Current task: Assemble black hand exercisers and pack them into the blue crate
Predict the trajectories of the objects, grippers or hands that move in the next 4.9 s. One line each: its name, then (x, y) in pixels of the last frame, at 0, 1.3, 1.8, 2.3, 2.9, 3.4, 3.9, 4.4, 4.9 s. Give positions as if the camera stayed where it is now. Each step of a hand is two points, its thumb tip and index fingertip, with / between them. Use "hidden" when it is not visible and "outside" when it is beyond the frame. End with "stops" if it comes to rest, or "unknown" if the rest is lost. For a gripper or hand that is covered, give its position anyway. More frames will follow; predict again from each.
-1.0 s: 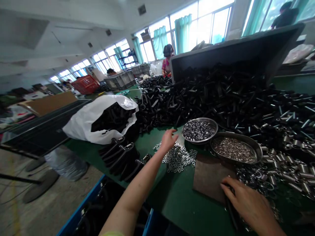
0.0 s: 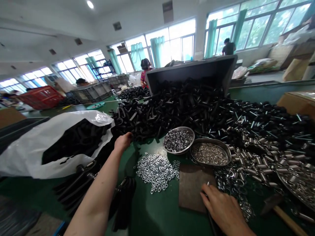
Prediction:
black hand exerciser with spring: (212, 216) (206, 223) (199, 211) (197, 198) (189, 191) (189, 191) (189, 191) (196, 195) (197, 197)
black hooked plastic handle: (131, 136) (188, 208) (190, 210) (189, 197) (187, 195) stops
left hand: (133, 139)/(132, 136) (213, 222)/(194, 190) (212, 232)/(192, 184) (207, 213)/(194, 181) (240, 196)/(240, 188) (277, 215)/(273, 205) (226, 199)/(225, 197) (187, 189)/(188, 186) (189, 189)/(190, 186)
right hand: (206, 192)/(203, 193) (213, 218)/(208, 212) (199, 203)/(198, 209) (196, 194)/(198, 197) outside/(312, 193) outside (225, 195)/(226, 202) (196, 174)/(197, 176) (198, 179)/(195, 176)

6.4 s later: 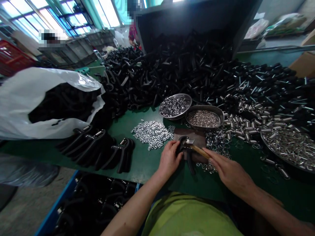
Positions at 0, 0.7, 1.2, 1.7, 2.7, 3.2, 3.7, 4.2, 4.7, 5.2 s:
black hand exerciser with spring: (187, 151) (179, 145) (180, 146) (180, 146) (185, 148) stops
black hooked plastic handle: (179, 146) (184, 147) (187, 148) (187, 148) (186, 151) stops
wooden-handled hammer: (206, 155) (282, 178) (282, 182) (282, 182) (282, 182) (279, 177) (277, 173) (212, 145) (210, 135) (213, 143)
left hand: (181, 153)/(182, 141) (188, 155)/(186, 147) (207, 172)/(205, 173) (206, 164)/(207, 164) (180, 142)/(181, 141) (184, 143)/(183, 142) stops
right hand: (212, 160)/(203, 149) (269, 180)/(267, 172) (226, 170)/(226, 173) (224, 155)/(222, 155) (185, 132)/(183, 133) (239, 154)/(236, 150) (281, 184)/(285, 182) (217, 147)/(213, 140) (212, 143)/(205, 129) (217, 147)/(211, 136)

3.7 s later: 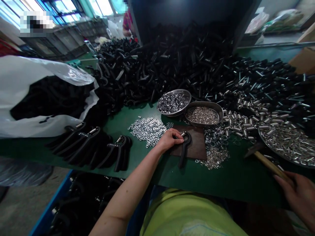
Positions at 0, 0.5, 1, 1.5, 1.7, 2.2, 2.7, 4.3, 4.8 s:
black hand exerciser with spring: (184, 146) (184, 145) (185, 144) (184, 145) (185, 144) (185, 144) (182, 145) (114, 153) (120, 146)
black hooked plastic handle: (184, 149) (184, 148) (185, 148) (184, 148) (186, 148) (186, 148) (185, 150) (118, 155) (126, 146)
wooden-handled hammer: (273, 168) (213, 143) (210, 133) (213, 141) (216, 142) (214, 145) (199, 148) hidden hidden
left hand: (184, 141)/(183, 140) (183, 142)/(182, 140) (183, 141)/(182, 140) (184, 142)/(183, 141) (184, 142)/(182, 140) (184, 142)/(182, 139) (175, 148)/(175, 145) (108, 156)/(106, 155) (123, 148)/(118, 138)
right hand: (277, 178)/(280, 177) (217, 145)/(212, 137) (211, 140)/(205, 126) (217, 145)/(211, 133) (219, 146)/(212, 135) (218, 150)/(211, 138) (209, 155)/(194, 142) unknown

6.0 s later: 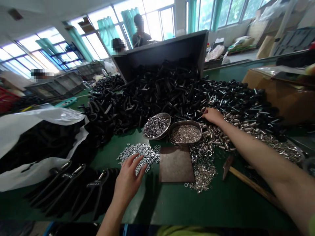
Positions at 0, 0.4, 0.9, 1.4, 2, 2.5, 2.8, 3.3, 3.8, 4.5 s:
black straight exerciser handle: hidden hidden (211, 118) (163, 184) (133, 181) (148, 173) (145, 171) (155, 183) (163, 188) hidden
small steel spring: hidden hidden hidden hidden hidden hidden (214, 140) (175, 181) (176, 178) (181, 182)
left hand: (145, 164)/(144, 156) (166, 166)/(167, 157) (172, 168)/(171, 153) (171, 182)/(170, 180) (138, 177)/(140, 175) (144, 176)/(144, 172) (142, 175)/(141, 174) (170, 184)/(170, 179) (171, 185)/(172, 183) unknown
right hand: (203, 116)/(204, 115) (198, 120)/(201, 117) (206, 121)/(205, 119) (221, 156)/(219, 155) (216, 146)/(216, 140) (214, 138)/(218, 142) (213, 137)/(213, 141) (170, 185)/(171, 181) (173, 177)/(174, 173) (178, 181)/(178, 177)

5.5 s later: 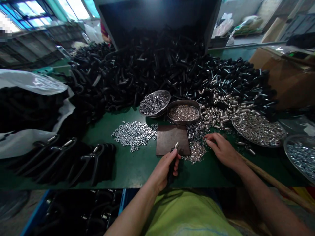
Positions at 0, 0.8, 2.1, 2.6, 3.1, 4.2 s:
black straight exerciser handle: (172, 167) (175, 165) (167, 157) (167, 155) (166, 155) (171, 145)
small steel spring: (176, 146) (183, 151) (164, 142) (160, 142) (160, 142) (176, 135)
left hand: (175, 150)/(181, 158) (178, 150)/(181, 162) (167, 146)/(170, 150) (165, 147)/(167, 152) (165, 147)/(167, 150) (175, 150)/(172, 140)
right hand: (207, 140)/(207, 142) (188, 155)/(183, 144) (174, 150)/(173, 150) (175, 150)/(171, 147) (174, 151)/(169, 147) (253, 124)/(254, 125)

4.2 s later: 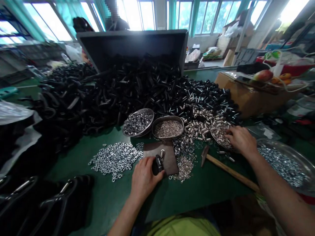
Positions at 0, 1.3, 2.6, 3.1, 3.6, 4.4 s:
wooden-handled hammer: (230, 172) (230, 172) (230, 172) (230, 172) (230, 172) (198, 156)
black straight exerciser handle: (157, 166) (157, 166) (151, 171) (152, 176) (155, 167) (155, 167)
small steel spring: (162, 154) hidden (156, 153) (154, 157) (158, 155) (160, 157)
left hand: (162, 170)/(158, 160) (162, 172)/(155, 160) (143, 159)/(152, 160) (144, 165)/(153, 163) (161, 175)/(157, 156) (161, 176)/(154, 162)
right hand: (227, 134)/(228, 134) (155, 157)/(156, 160) (171, 164)/(172, 165) (158, 164)/(159, 163) (159, 161)/(158, 163) (202, 162)/(196, 152)

